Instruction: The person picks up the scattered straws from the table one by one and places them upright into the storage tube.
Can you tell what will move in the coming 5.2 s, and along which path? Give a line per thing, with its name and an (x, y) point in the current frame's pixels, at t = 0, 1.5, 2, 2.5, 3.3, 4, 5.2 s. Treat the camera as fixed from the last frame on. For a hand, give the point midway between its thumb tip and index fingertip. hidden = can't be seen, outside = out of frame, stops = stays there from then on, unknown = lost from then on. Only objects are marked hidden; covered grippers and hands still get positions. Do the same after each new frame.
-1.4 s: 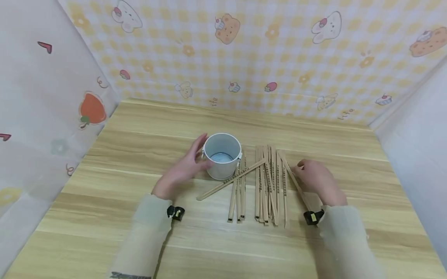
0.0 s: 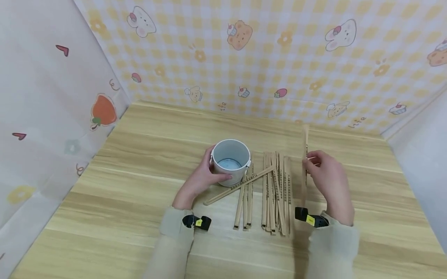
paper-wrapped straw: (305, 164) (232, 133) (225, 140) (220, 140) stops
right hand: (305, 158) (229, 134) (223, 142) (221, 144) (263, 139) (298, 162) (288, 176)

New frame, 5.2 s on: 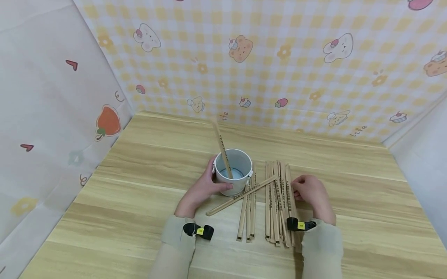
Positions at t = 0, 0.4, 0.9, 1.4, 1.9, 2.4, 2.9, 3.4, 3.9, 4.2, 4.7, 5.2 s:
paper-wrapped straw: (293, 203) (296, 199) (301, 190) (296, 165) (284, 142) (259, 141) (239, 149) (237, 149) (235, 146) stops
right hand: (291, 185) (296, 183) (305, 174) (303, 153) (296, 137) (267, 135) (244, 141) (240, 144) (242, 144) (246, 145) (269, 151) (283, 164)

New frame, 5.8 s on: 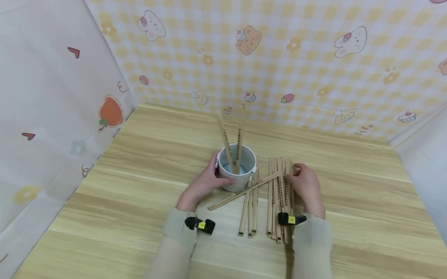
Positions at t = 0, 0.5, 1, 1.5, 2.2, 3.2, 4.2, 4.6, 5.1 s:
paper-wrapped straw: (292, 197) (294, 195) (300, 182) (303, 167) (309, 143) (257, 141) (244, 141) stops
right hand: (289, 170) (291, 174) (301, 160) (308, 143) (324, 129) (260, 130) (249, 137) (265, 141) (288, 148)

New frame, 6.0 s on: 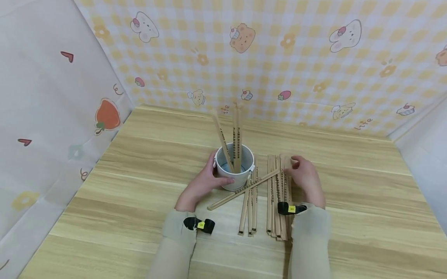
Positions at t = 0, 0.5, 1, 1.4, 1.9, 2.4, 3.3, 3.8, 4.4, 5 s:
paper-wrapped straw: (289, 195) (289, 194) (292, 192) (297, 182) (300, 151) (289, 138) (273, 131) (252, 138) (247, 140) (232, 140)
right hand: (288, 164) (288, 166) (293, 168) (299, 160) (305, 136) (300, 126) (283, 120) (255, 127) (249, 130) (259, 135)

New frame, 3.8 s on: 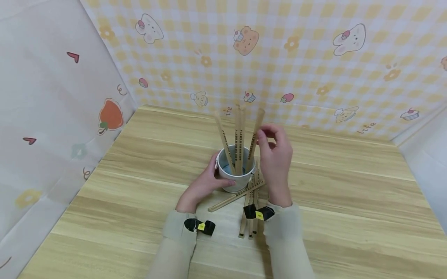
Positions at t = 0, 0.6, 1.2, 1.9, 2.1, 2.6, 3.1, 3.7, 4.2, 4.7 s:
paper-wrapped straw: (254, 140) (249, 142) (233, 142) stops
paper-wrapped straw: (287, 199) (287, 199) (287, 199) (287, 199) (287, 199) (287, 199) (287, 199) (288, 199) (292, 196) (295, 173)
right hand: (258, 129) (251, 132) (261, 137) (283, 150) (286, 157) (288, 167) (286, 171) (287, 172) (294, 171) (303, 150)

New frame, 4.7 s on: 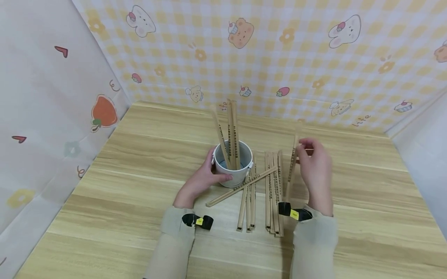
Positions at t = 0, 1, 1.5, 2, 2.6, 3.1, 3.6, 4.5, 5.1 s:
paper-wrapped straw: (292, 167) (304, 127) (277, 125) (257, 132) (248, 138) (239, 139) stops
right hand: (299, 144) (321, 119) (287, 117) (264, 121) (250, 126) (247, 130) (261, 134) (287, 156) (282, 165)

